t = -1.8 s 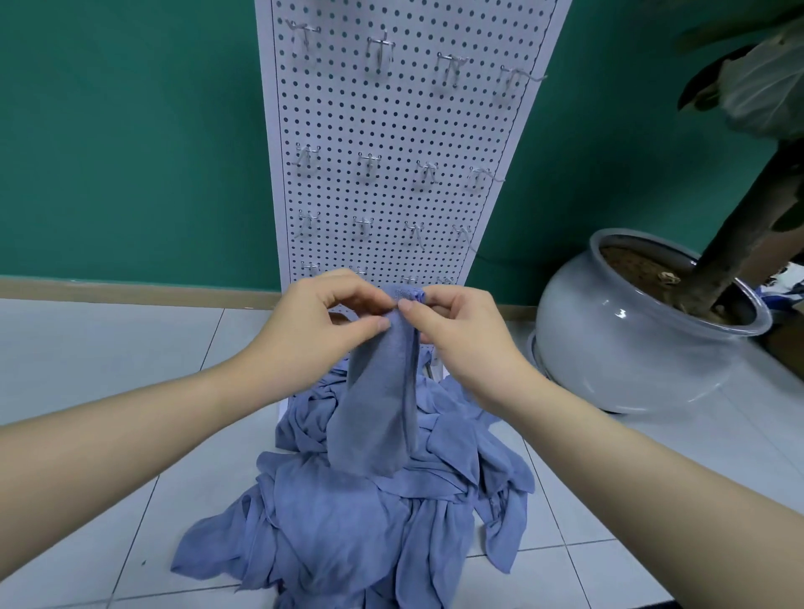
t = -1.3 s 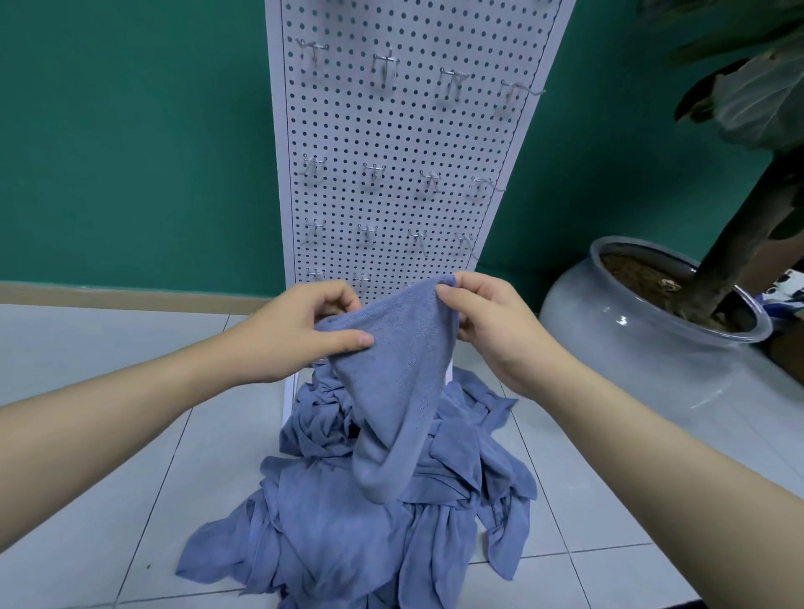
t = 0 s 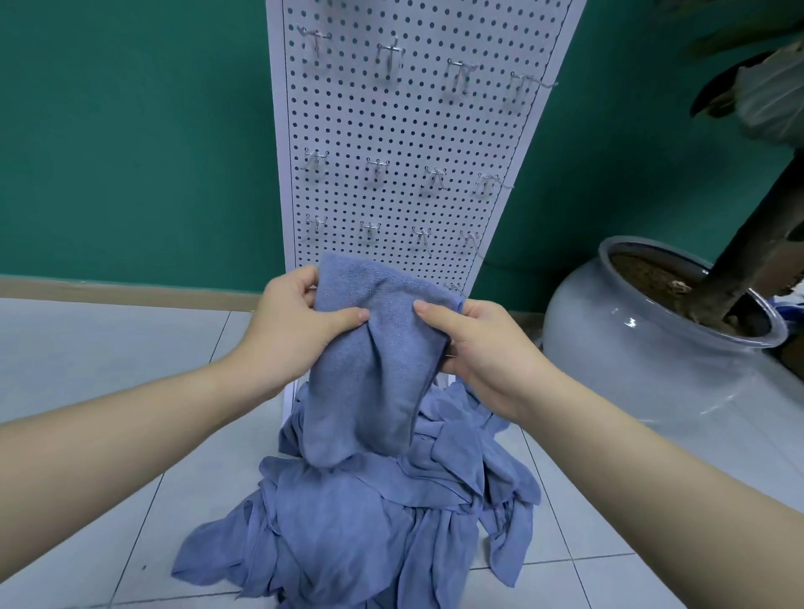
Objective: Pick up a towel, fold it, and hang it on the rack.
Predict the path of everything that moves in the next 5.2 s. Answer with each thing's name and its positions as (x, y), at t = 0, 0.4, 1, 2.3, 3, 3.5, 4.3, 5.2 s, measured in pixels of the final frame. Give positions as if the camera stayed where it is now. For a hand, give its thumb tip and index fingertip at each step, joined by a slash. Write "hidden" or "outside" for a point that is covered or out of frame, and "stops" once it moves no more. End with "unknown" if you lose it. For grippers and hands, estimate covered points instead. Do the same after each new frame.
blue towel: (373, 354) (378, 354) (403, 342) (439, 296) (431, 300) (400, 352) (382, 309) outside
left hand: (364, 316)/(354, 288) (378, 313)/(368, 289) (399, 327)/(413, 317) (417, 378)/(420, 361) (428, 350)/(430, 313) (408, 352)/(413, 336) (394, 287)/(414, 271) outside
right hand: (418, 308)/(402, 312) (413, 310)/(400, 324) (423, 289)/(421, 332) (510, 174)/(471, 172) (493, 198)/(468, 193) (524, 265)/(517, 266) (426, 312)/(432, 234) outside

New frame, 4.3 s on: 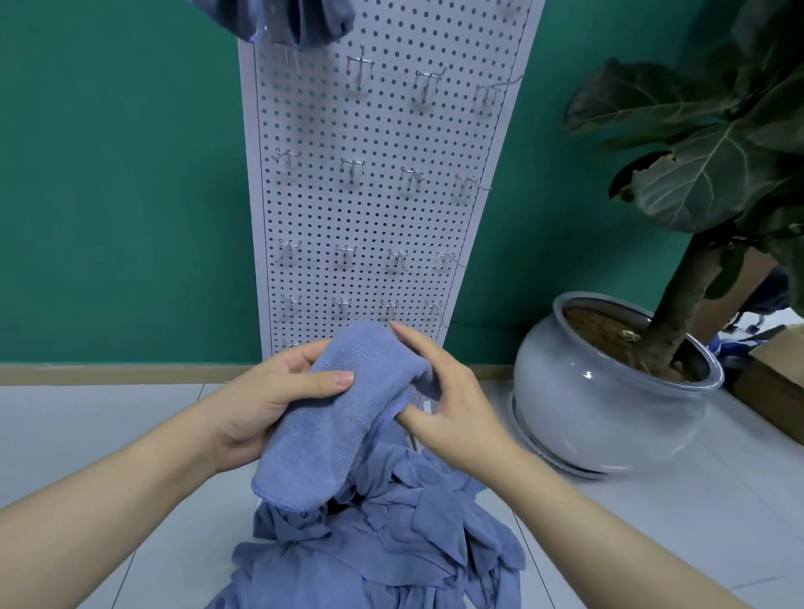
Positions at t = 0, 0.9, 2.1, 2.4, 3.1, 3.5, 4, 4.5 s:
blue towel: (345, 408) (392, 141) outside outside outside hidden hidden hidden
blue towel with lettering: hidden hidden hidden hidden hidden (374, 468) (378, 483) (378, 417)
left hand: (356, 387)/(375, 362) (391, 151)/(396, 115) outside outside (336, 127)/(340, 98) (341, 430)/(352, 421) (358, 482)/(348, 452) (383, 392)/(369, 390)
right hand: (389, 397)/(389, 330) (406, 135)/(402, 113) outside outside (396, 179)/(388, 157) (401, 443)/(395, 432) (403, 515)/(413, 481) (405, 427)/(402, 426)

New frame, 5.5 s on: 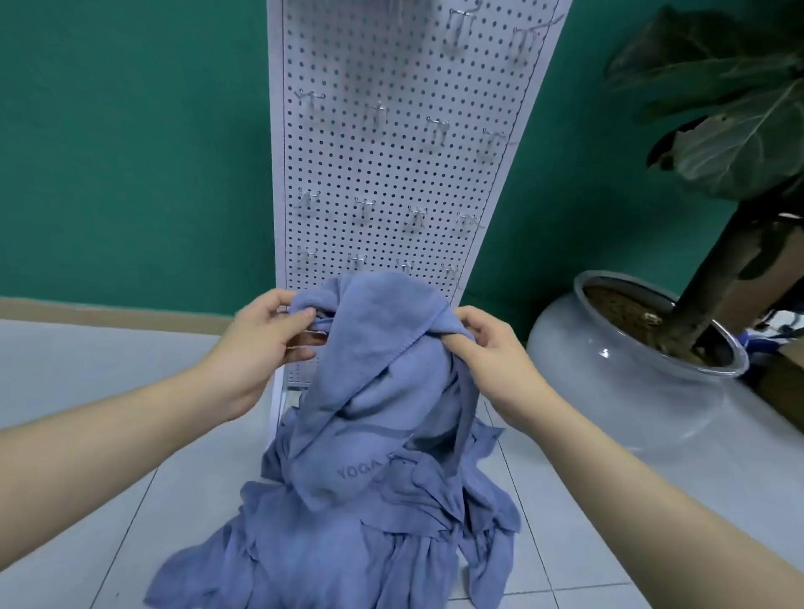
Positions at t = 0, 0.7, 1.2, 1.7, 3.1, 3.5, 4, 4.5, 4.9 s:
blue towel with lettering: (377, 383) (395, 430) (363, 406) (358, 438) (374, 453) (356, 476) (347, 418) (358, 431) (369, 398)
left hand: (311, 314)/(316, 314) (368, 408)/(363, 406) (305, 331)/(309, 340) (355, 385)/(324, 395) (372, 411)/(362, 415) (388, 447)/(377, 434) (362, 373)/(374, 372) (365, 362)/(374, 362) (320, 324)/(325, 329)
right hand: (446, 337)/(430, 332) (405, 376)/(396, 365) (422, 380)/(408, 374) (458, 361)/(444, 363) (385, 433)/(399, 430) (393, 414)/(386, 410) (382, 384)/(385, 416) (406, 355)/(399, 378) (462, 325)/(447, 342)

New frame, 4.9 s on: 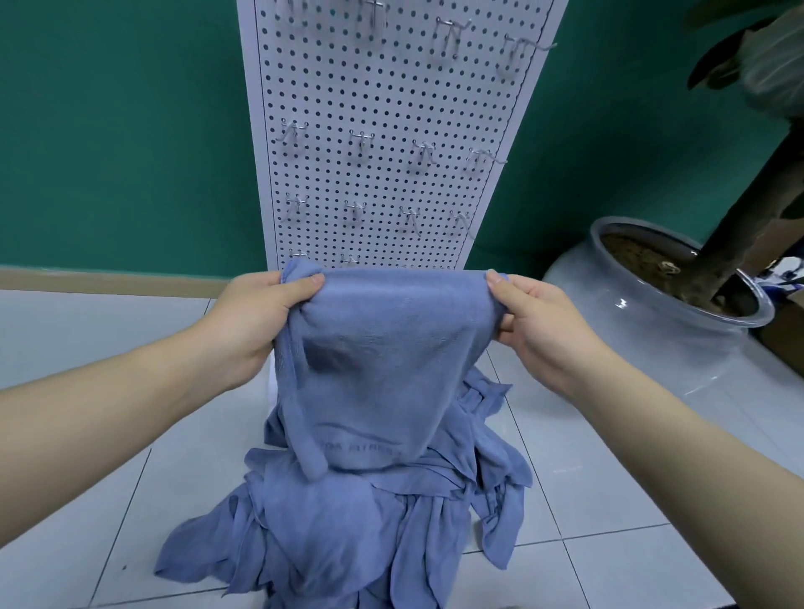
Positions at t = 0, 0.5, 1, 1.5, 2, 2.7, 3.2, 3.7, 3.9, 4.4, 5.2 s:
blue towel with lettering: (381, 362) (399, 339) (395, 352) (405, 357) (410, 360) (390, 335) (383, 336) (373, 371) (378, 366) (369, 410) (364, 407)
left hand: (319, 278)/(325, 285) (294, 266)/(309, 274) (287, 272)/(305, 277) (320, 314)/(322, 297) (300, 302)/(308, 308) (283, 226)/(296, 252) (286, 264)/(289, 253) (295, 292)/(289, 286) (333, 289)/(324, 288) (392, 321)/(400, 314) (418, 342)/(416, 297)
right hand: (487, 275)/(467, 296) (523, 253)/(504, 272) (513, 275)/(506, 303) (514, 274)/(500, 269) (520, 273)/(520, 299) (527, 257)/(523, 275) (510, 290)/(503, 287) (469, 319)/(467, 324) (447, 304)/(448, 315) (402, 319)/(394, 344) (407, 292)/(395, 307)

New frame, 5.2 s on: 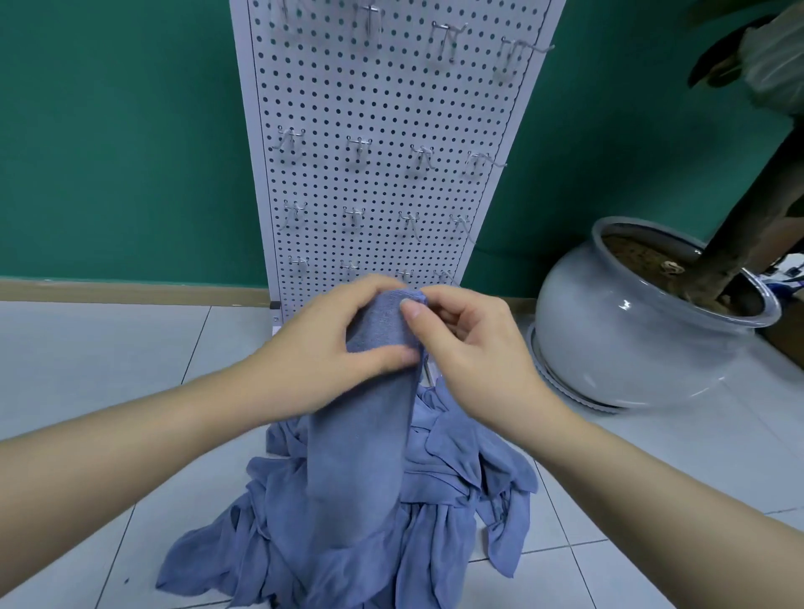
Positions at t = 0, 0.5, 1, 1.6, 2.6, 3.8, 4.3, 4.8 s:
blue towel with lettering: (364, 421) (418, 365) (448, 376) (408, 355) (380, 362) (385, 367) (402, 327) (479, 286)
left hand: (419, 352)/(415, 307) (391, 348)/(367, 345) (387, 322)/(382, 325) (379, 286)/(353, 256) (378, 284)/(339, 324) (420, 310)/(394, 298) (418, 352)/(416, 335) (401, 430)/(403, 409)
right hand: (406, 301)/(394, 317) (473, 283)/(469, 310) (495, 254)/(495, 286) (455, 283)/(426, 304) (402, 288)/(401, 330) (414, 288)/(390, 295) (469, 197)/(432, 207) (561, 165)/(539, 161)

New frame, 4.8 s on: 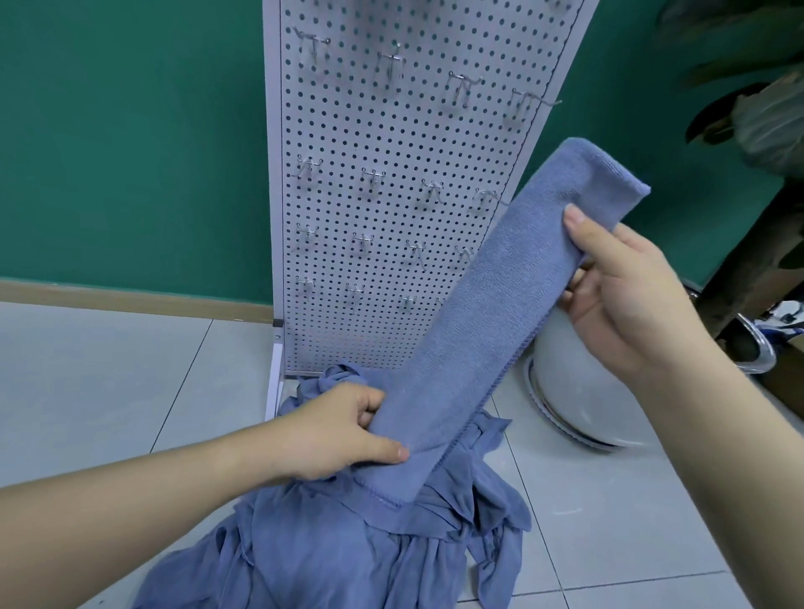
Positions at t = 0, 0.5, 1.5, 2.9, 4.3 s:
blue towel with lettering: (484, 320) (467, 329) (380, 383) (429, 286) outside
left hand: (400, 459)/(402, 437) (442, 402)/(444, 363) (413, 356)/(429, 324) (415, 277)/(418, 232) outside
right hand: (566, 213)/(545, 207) (533, 238)/(511, 239) (412, 379)/(432, 281) (443, 259)/(454, 245) outside

